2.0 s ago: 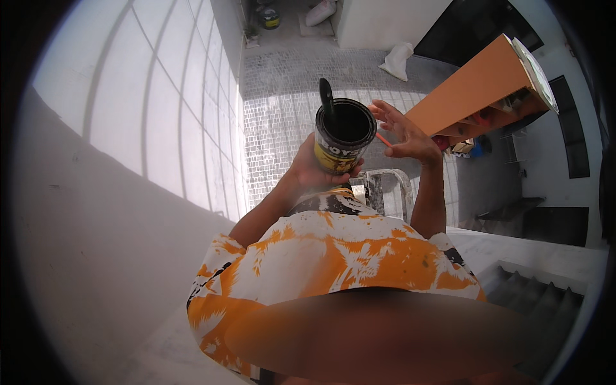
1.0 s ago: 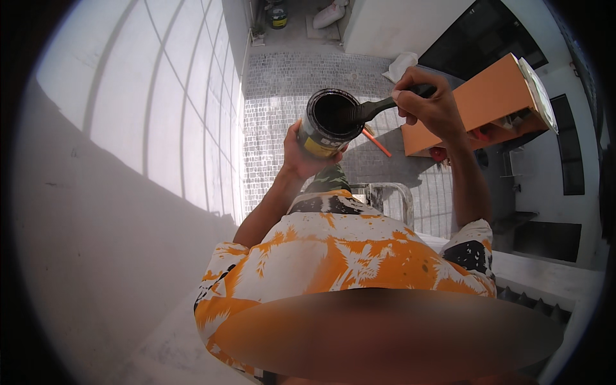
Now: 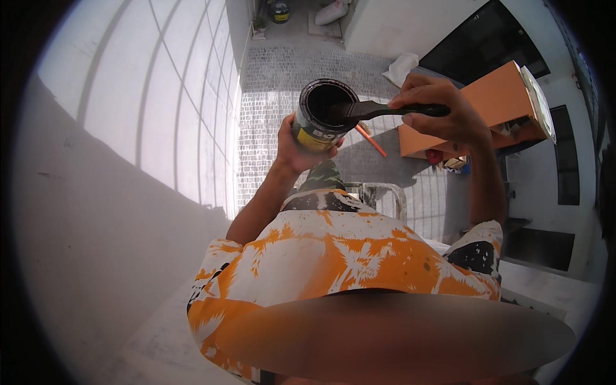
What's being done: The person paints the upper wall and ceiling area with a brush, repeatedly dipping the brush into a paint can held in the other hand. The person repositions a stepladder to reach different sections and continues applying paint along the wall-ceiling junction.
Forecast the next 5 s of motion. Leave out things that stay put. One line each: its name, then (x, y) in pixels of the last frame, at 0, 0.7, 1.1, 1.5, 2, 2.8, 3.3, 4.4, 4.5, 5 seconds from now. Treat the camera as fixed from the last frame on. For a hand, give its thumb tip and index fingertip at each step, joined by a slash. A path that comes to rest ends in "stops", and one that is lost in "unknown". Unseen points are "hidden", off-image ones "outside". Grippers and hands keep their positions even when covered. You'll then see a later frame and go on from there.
black paint can with yellow label: (323, 116) (333, 121) (332, 123) (327, 118) (329, 113) (331, 106) (330, 103) (353, 128) stops
black paintbrush: (390, 110) (404, 115) (394, 110) (409, 97) (403, 103) (424, 103) (424, 113) (430, 152) (438, 160) (452, 150)
left hand: (297, 112)/(330, 110) (301, 114)/(329, 113) (297, 114)/(326, 111) (291, 110)/(319, 105) (294, 107)/(323, 102) (304, 99)/(336, 101) (306, 100)/(343, 106) (320, 112)/(351, 116) stops
right hand: (408, 125)/(395, 112) (428, 129)/(412, 117) (416, 104)/(408, 101) (426, 75)/(419, 81) (415, 102)/(414, 99) (428, 87)/(430, 107) (427, 110)/(425, 115) (446, 165)/(438, 156) (458, 176)/(450, 170) (475, 174)/(472, 169)

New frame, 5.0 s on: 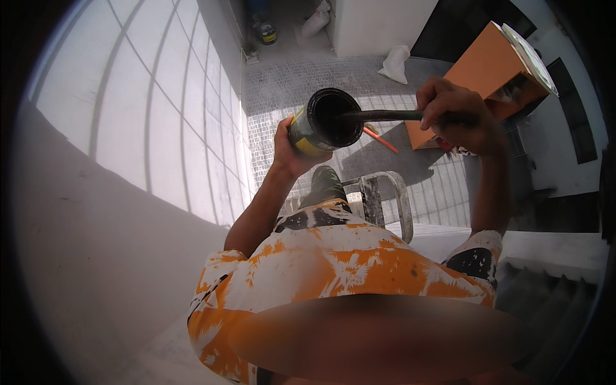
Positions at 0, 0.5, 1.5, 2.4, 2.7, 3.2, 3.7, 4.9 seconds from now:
black paint can with yellow label: (325, 122) (340, 124) (307, 118) (288, 116) (292, 114) (289, 112) (284, 110) (279, 109)
black paintbrush: (402, 116) (414, 119) outside hidden hidden hidden hidden hidden
left hand: (292, 118)/(320, 115) (311, 112)/(338, 113) (290, 112)/(315, 117) (295, 135)/(302, 117) (306, 136)/(306, 120) (307, 137)/(304, 115) (275, 112)/(298, 114) (266, 109)/(296, 111)
right hand: (439, 135)/(428, 128) (435, 129)/(432, 121) (495, 24)/(513, 12) unknown

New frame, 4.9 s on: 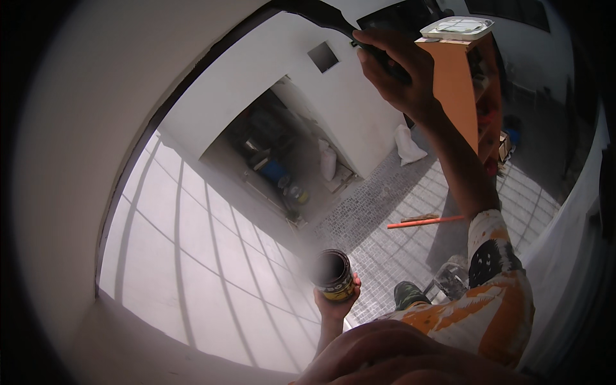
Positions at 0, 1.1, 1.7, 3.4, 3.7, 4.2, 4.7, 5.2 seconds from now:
black paint can with yellow label: (332, 275) (329, 275) (328, 276) (322, 283) (321, 280) (322, 281) (320, 284) (319, 285)
black paintbrush: (346, 31) (419, 13) hidden (402, 24) (377, 13) (355, 15) (309, 27) (338, 9)
left hand: (322, 280)/(345, 270) (316, 278)/(341, 270) (317, 280)/(341, 272) (311, 288)/(339, 280) (312, 285)/(338, 276) (311, 284)/(339, 278) (312, 287)/(338, 282) (310, 289)/(336, 282)
right hand: (361, 55)/(355, 34) (411, 14)/(408, 2) (426, 3)/outside (394, 27)/(401, 11) (369, 16)/outside (348, 20)/(352, 3) (300, 57)/(295, 34) (378, 4)/(366, 8)

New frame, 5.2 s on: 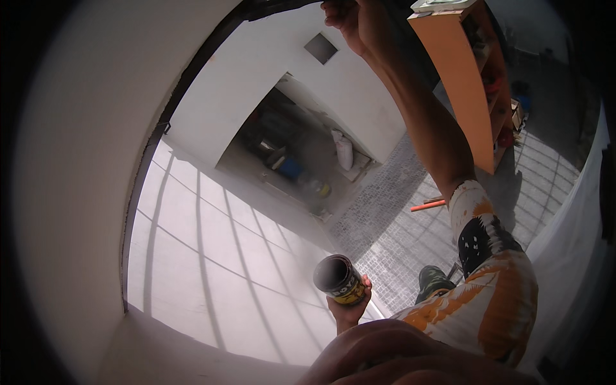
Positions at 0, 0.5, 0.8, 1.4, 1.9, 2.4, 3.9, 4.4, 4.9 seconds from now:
black paint can with yellow label: (339, 279) (338, 280) (338, 281) (338, 279) (339, 277) (340, 278) (352, 273) (344, 284) (337, 291)
black paintbrush: (303, 2) hidden hidden hidden outside hidden (308, 254) (310, 279) (306, 266)
left hand: (330, 283)/(356, 275) (331, 285)/(356, 275) (330, 285)/(355, 276) (331, 283)/(356, 274) (331, 281)/(356, 273) (335, 282)/(356, 273) (338, 286)/(352, 267) (328, 299)/(335, 282) (321, 310)/(329, 290)
right hand: outside outside outside outside outside outside (292, 249)/(302, 248) (297, 285)/(308, 279) (294, 257)/(301, 256)

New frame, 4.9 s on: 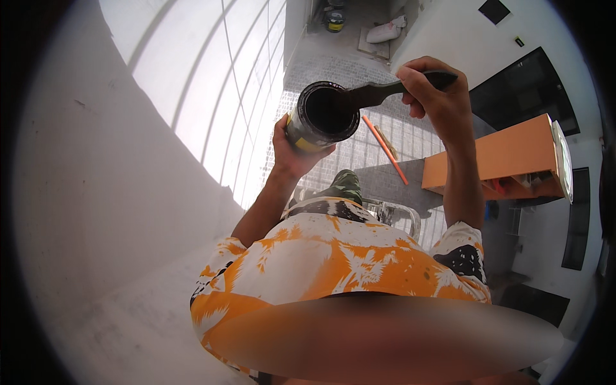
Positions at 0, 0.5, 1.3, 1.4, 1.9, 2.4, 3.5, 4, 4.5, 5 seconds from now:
black paint can with yellow label: (322, 117) (322, 120) (318, 116) (314, 114) (288, 96) (105, 126) (94, 149) stops
black paintbrush: (393, 89) (407, 110) (381, 105) (392, 106) (380, 83) (468, 45) hidden hidden hidden hidden
left hand: (287, 115)/(314, 107) (292, 119)/(324, 112) (282, 116)/(309, 108) (280, 115)/(306, 109) (261, 107)/(292, 94) (99, 159)/(105, 123) (90, 172)/(94, 141) stops
right hand: (402, 71)/(399, 76) (426, 110)/(415, 105) (405, 95)/(398, 97) (411, 98)/(405, 98) (418, 82)/(408, 78) (491, 106)/(487, 76) unknown

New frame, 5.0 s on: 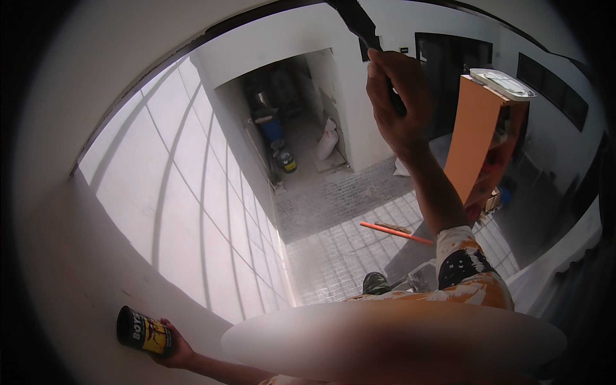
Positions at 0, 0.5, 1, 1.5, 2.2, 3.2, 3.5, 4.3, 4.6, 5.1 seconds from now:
black paint can with yellow label: (144, 331) (144, 332) (144, 332) (144, 332) (146, 331) (148, 333) (149, 334) (145, 334) (160, 333) (223, 304)
black paintbrush: (372, 44) (402, 52) (356, 51) (272, 68) (241, 102) (263, 69) (287, 61) (391, 36) (422, 36) (456, 40)
left hand: (147, 346)/(144, 324) (145, 345)/(143, 323) (145, 345)/(145, 323) (147, 348)/(144, 324) (149, 349)/(145, 324) (154, 350)/(152, 326) (154, 347)/(152, 327) (145, 350)/(143, 329) (157, 347)/(158, 328) (217, 315)/(225, 291)
right hand: (370, 70)/(369, 55) (388, 77)/(399, 59) (343, 75)/(346, 56) (269, 102)/(264, 82) (263, 130)/(244, 120) (282, 91)/(261, 85) (303, 82)/(285, 73) (400, 58)/(394, 46) (426, 54)/(423, 41) (458, 56)/(458, 44)

